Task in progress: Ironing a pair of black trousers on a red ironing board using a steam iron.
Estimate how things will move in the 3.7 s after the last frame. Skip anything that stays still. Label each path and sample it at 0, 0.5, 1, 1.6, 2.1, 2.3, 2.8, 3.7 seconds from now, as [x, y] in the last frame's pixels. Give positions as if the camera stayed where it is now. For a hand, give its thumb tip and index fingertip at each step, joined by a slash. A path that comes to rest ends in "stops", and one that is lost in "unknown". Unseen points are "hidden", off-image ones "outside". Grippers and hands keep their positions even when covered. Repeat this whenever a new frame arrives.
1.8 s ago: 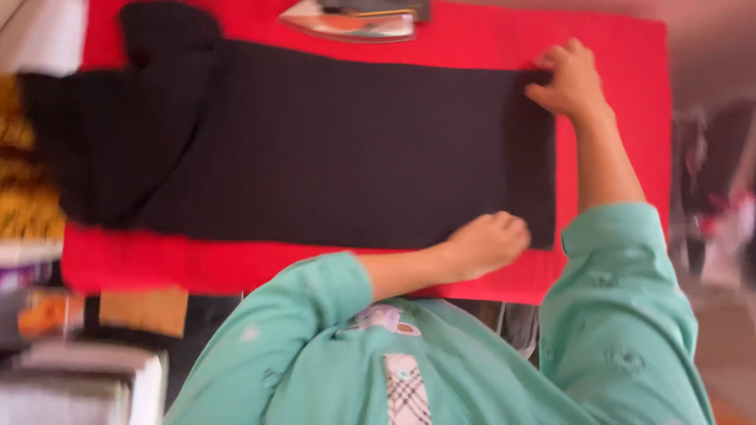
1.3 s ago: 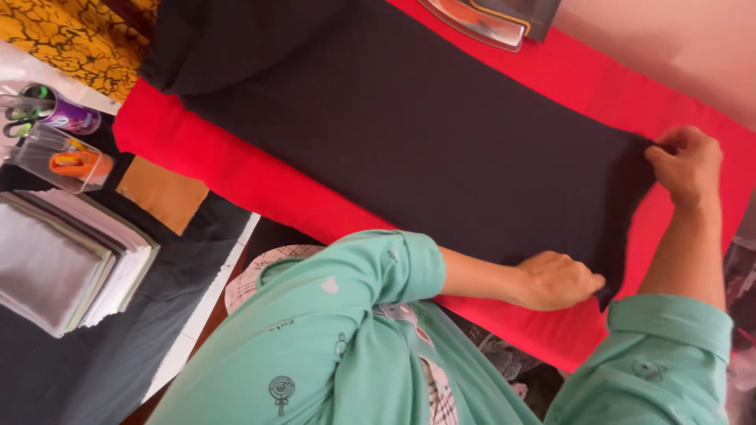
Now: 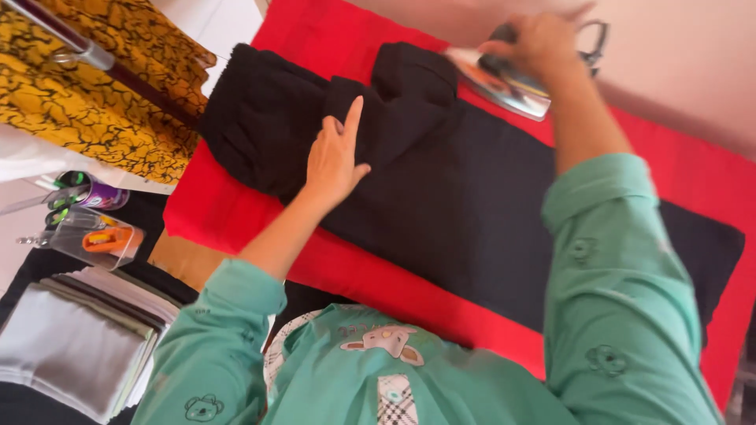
black trousers: [443, 191] [436, 175] [414, 187] [427, 196] [407, 162] [400, 170] [403, 180] [415, 177]
grey and chrome iron: [510, 78] [535, 221] [489, 149] [479, 111] [491, 103] [482, 138] [497, 193] [544, 260]
left hand: [364, 167]/[352, 98] [325, 64]/[332, 53] [390, 16]/[383, 11] [394, 90]/[414, 64] [357, 245]/[357, 223] [375, 228]/[374, 210] [388, 236]/[376, 212] [373, 227]/[367, 230]
right hand: [483, 50]/[510, 36] [505, 215]/[545, 199] [454, 148]/[497, 129] [443, 101]/[481, 82] [451, 82]/[474, 75] [446, 121]/[477, 107] [464, 180]/[506, 177] [513, 253]/[558, 254]

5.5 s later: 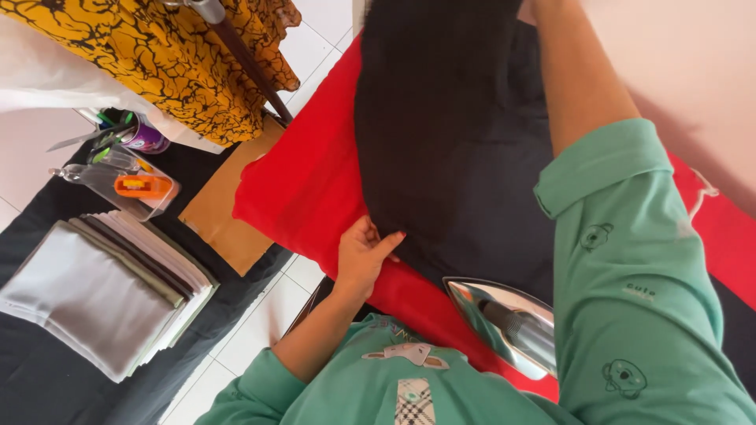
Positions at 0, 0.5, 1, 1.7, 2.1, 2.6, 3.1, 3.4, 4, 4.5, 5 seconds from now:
black trousers: [484, 183] [470, 194] [470, 230] [497, 286] [514, 311] [533, 317] [498, 328] [524, 320] [514, 314] [508, 298] [509, 305]
grey and chrome iron: [514, 327] [514, 327] [514, 327] [518, 384] [522, 387] [496, 330] [544, 259] [552, 382] [476, 334] [473, 329] [456, 317]
left hand: [400, 234]/[393, 223] [372, 183]/[382, 154] [349, 234]/[298, 200] [324, 248]/[299, 224] [400, 321]/[365, 284] [401, 329]/[378, 315] [401, 331]/[401, 322] [400, 323]/[387, 325] [359, 305]/[347, 286] [338, 238]/[303, 219] [355, 299]/[360, 262]

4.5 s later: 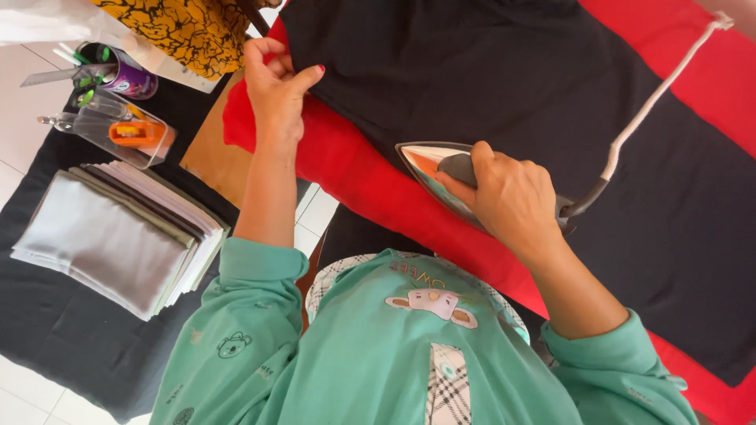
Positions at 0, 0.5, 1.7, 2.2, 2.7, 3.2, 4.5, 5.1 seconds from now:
black trousers: [502, 89] [503, 90] [514, 86] [505, 86] [514, 84] [514, 75] [494, 65] [571, 110]
grey and chrome iron: [472, 179] [455, 170] [439, 143] [488, 173] [439, 150] [417, 134] [394, 115] [455, 108]
left hand: [320, 69]/[280, 46] [344, 131]/[345, 92] [348, 121]/[342, 102] [348, 115]/[326, 97] [342, 111]/[320, 100] [303, 25]/[277, 2] [273, 7]/outside [346, 89]/[345, 78]
right hand: [440, 173]/[484, 174] [419, 162]/[463, 162] [402, 127]/[447, 122] [457, 159]/[503, 154] [409, 142]/[456, 143] [379, 129]/[434, 128] [355, 118]/[391, 91] [400, 108]/[458, 88]

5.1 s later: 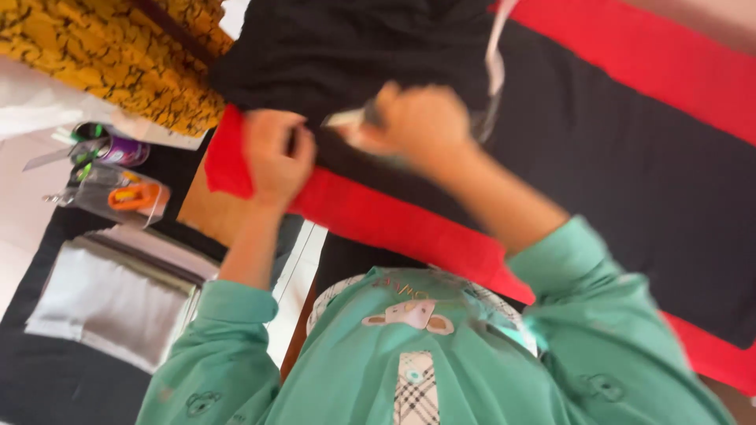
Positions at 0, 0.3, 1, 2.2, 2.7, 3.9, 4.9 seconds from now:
black trousers: [502, 112] [502, 112] [502, 112] [488, 172] [523, 173] [548, 160] [518, 205]
grey and chrome iron: [396, 130] [420, 108] [620, 163] [676, 225] [676, 225] [489, 242] [693, 231]
left hand: [300, 127]/[296, 118] [302, 128]/[288, 101] [421, 200]/[419, 191] [745, 371]/[731, 366] outside [365, 238]/[367, 228] [499, 81]/[538, 46]
right hand: [353, 136]/[404, 109] [380, 97]/[422, 75] [466, 129]/[507, 92] outside outside [453, 233]/[497, 211] [609, 205]/[677, 217]

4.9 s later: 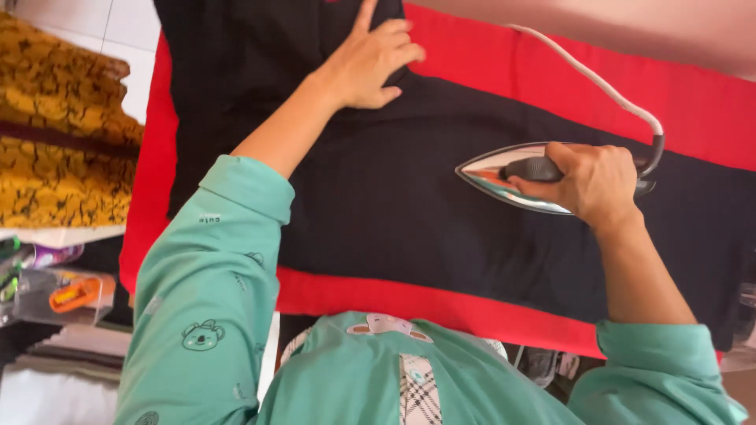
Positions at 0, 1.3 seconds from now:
grey and chrome iron: [543, 177] [452, 100]
left hand: [397, 93]/[418, 59] [210, 70]/[175, 42]
right hand: [513, 179]/[568, 177] [433, 108]/[485, 83]

